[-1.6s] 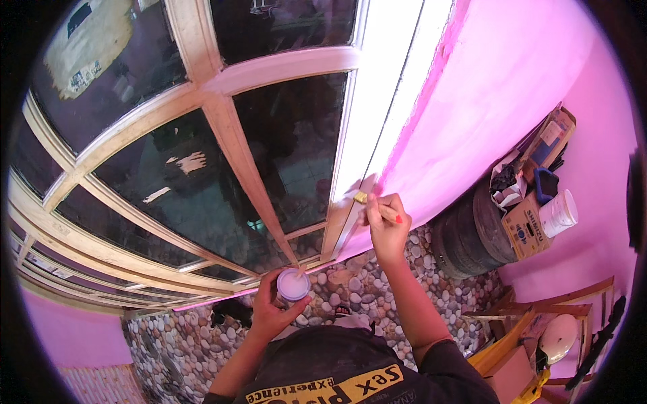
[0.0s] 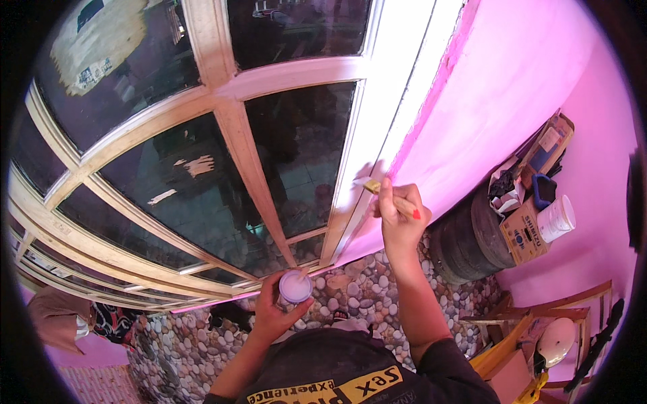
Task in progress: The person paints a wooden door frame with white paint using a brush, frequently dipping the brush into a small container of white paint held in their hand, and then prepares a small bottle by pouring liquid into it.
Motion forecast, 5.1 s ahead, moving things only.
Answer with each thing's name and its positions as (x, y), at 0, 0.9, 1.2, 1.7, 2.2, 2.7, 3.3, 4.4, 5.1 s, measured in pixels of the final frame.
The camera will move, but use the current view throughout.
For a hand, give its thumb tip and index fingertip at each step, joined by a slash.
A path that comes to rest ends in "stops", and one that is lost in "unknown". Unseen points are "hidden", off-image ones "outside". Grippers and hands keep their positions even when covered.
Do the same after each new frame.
small paint can with stirring stick: (295, 287) (295, 288) (295, 288) (297, 288) (300, 291) (310, 293) (321, 281) (428, 339) outside
small wooden paintbrush with red tip: (391, 198) (421, 160) (385, 192) (388, 194) (389, 199) (398, 202) (430, 232) (439, 393) outside
left hand: (310, 305)/(286, 272) (311, 305)/(286, 273) (311, 306)/(286, 273) (313, 306)/(288, 273) (316, 307)/(292, 276) (326, 307)/(300, 278) (336, 295)/(316, 264) (417, 352)/(439, 332) outside
right hand: (385, 180)/(387, 196) (413, 159)/(409, 161) (380, 189)/(381, 187) (382, 193)/(385, 189) (386, 199)/(390, 194) (394, 203)/(397, 197) (446, 238)/(438, 231) outside/(433, 399) outside

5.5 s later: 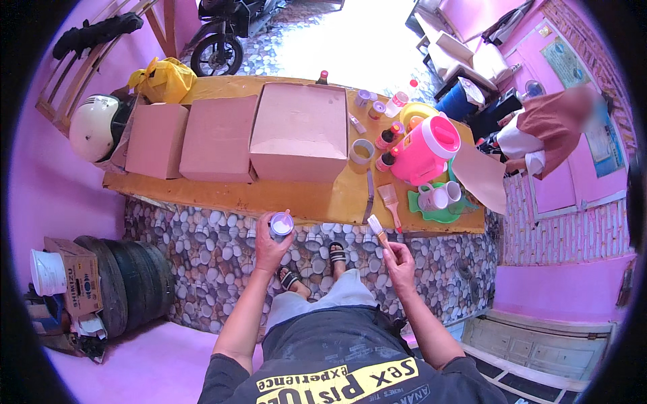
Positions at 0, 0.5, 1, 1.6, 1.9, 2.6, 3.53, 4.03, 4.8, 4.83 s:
small paint can with stirring stick: (281, 226) (297, 206) (303, 204) stops
small wooden paintbrush with red tip: (382, 237) (400, 218) (397, 212) (388, 206) (382, 199) (358, 148) stops
left hand: (293, 233)/(276, 215) (303, 216)/(288, 201) (306, 216)/(291, 201) (310, 214)/(294, 199) (309, 214)/(293, 199) (311, 214)/(294, 200) (311, 214)/(294, 200) (313, 218)/(295, 202) (297, 278)/(273, 275) (298, 283)/(275, 281)
right hand: (383, 251)/(386, 245) (401, 231)/(404, 226) (399, 224)/(401, 220) (391, 217)/(395, 212) (385, 212)/(387, 208) (358, 162)/(364, 156) (359, 164)/(367, 158) (361, 163)/(368, 154) (318, 83)/(320, 65) (316, 84)/(317, 65)

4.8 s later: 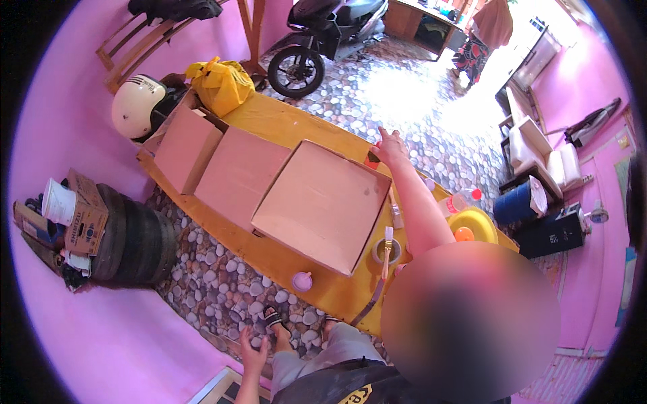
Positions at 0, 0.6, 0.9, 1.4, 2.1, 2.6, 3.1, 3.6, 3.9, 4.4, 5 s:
brown glass bottle with red label: (372, 159) (395, 143) (402, 199) (316, 345) (269, 360) (274, 353) (265, 338) (261, 329) (265, 326) (272, 345) (277, 354)
red bottle cap: hidden hidden (441, 174) (338, 349) (269, 375) (286, 367) (351, 290) (348, 291) stops
small translucent bottle stopper: hidden hidden hidden hidden hidden hidden (276, 337) (272, 329) (280, 324) hidden hidden
left hand: (267, 339)/(248, 326) (260, 327)/(247, 313) (292, 304)/(283, 279) (340, 361)/(338, 306) (293, 359)/(285, 337) (294, 353)/(284, 331) (282, 347)/(268, 327) (277, 336)/(261, 315) (281, 334)/(265, 312) (293, 350)/(285, 329) (294, 363)/(291, 342)
right hand: (372, 149)/(381, 127) (401, 139)/(403, 134) (426, 182)/(434, 173) (319, 347)/(343, 339) (265, 369)/(274, 339) (276, 365)/(290, 354) (348, 293)/(355, 282) (345, 293)/(352, 285) (276, 342)/(289, 332) (262, 347)/(278, 349) (261, 363)/(276, 359)

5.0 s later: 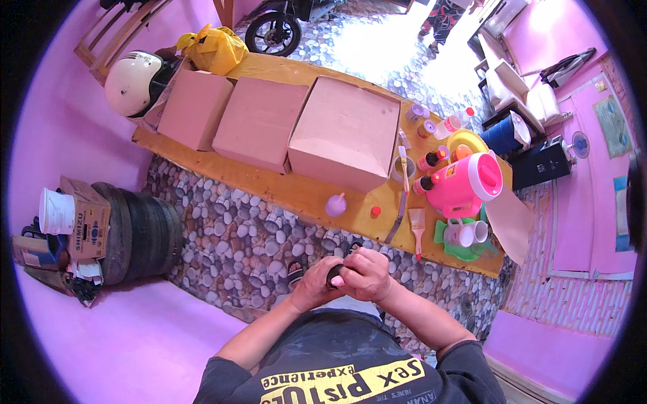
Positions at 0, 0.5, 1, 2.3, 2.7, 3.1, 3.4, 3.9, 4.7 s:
brown glass bottle with red label: (335, 276) (332, 278) (330, 278) (338, 259) (332, 258) (338, 252) (341, 246) (346, 241) (344, 233)
left hand: (348, 288)/(344, 262) (343, 289)/(341, 263) (342, 284)/(341, 264) (348, 269)/(341, 245) (347, 265)/(334, 242) (353, 256)/(340, 236) (354, 255)/(340, 232) (351, 260)/(343, 234) (350, 251)/(340, 230)
right hand: (329, 282)/(342, 273) (329, 278)/(345, 274) (326, 278)/(342, 274) (364, 213)/(366, 228) (383, 197)/(388, 199) (383, 200)/(387, 194) (362, 249)/(367, 229) (340, 249)/(352, 231) (339, 233)/(349, 224)

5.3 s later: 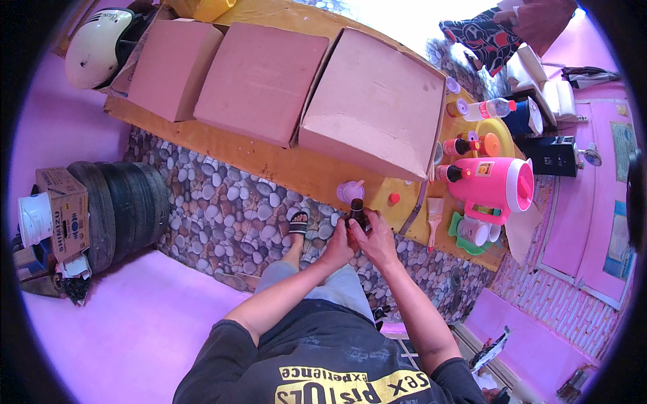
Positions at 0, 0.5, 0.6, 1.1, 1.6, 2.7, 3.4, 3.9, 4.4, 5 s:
brown glass bottle with red label: (357, 218) (357, 218) (357, 217) (359, 216) (360, 214) (358, 213) (358, 213) (358, 214) (356, 229) (374, 230)
left hand: (360, 238)/(349, 218) (363, 240)/(348, 216) (365, 241)/(349, 217) (367, 239)/(349, 217) (369, 236)/(352, 218) (368, 235)/(353, 217) (362, 235)/(349, 218) (364, 236)/(351, 219) (366, 243)/(351, 217) (380, 242)/(374, 216)
right hand: (353, 222)/(363, 210) (353, 222)/(364, 211) (353, 222)/(364, 211) (355, 221)/(365, 209) (356, 220)/(364, 209) (354, 219)/(363, 209) (352, 219)/(364, 207) (353, 219)/(364, 208) (403, 197)/(409, 189) (410, 200)/(412, 192)

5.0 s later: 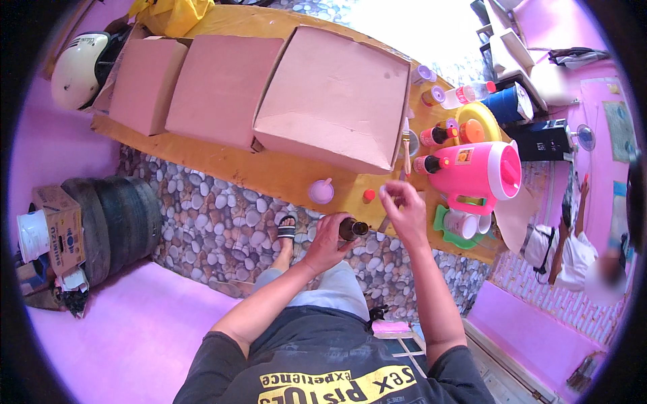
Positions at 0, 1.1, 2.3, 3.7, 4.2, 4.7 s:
brown glass bottle with red label: (351, 229) (392, 255) (383, 261) (399, 170) stops
small translucent bottle stopper: (384, 190) (408, 265) (395, 267) (404, 167) stops
left hand: (358, 242)/(350, 215) (382, 260)/(391, 229) (375, 268)/(386, 240) (318, 217)/(300, 186) (327, 209)/(311, 175) (326, 207)/(318, 180)
right hand: (384, 196)/(387, 188) (412, 257)/(416, 248) (416, 234)/(395, 246) (391, 173)/(401, 161) (373, 203)/(382, 190) (332, 188)/(335, 177)

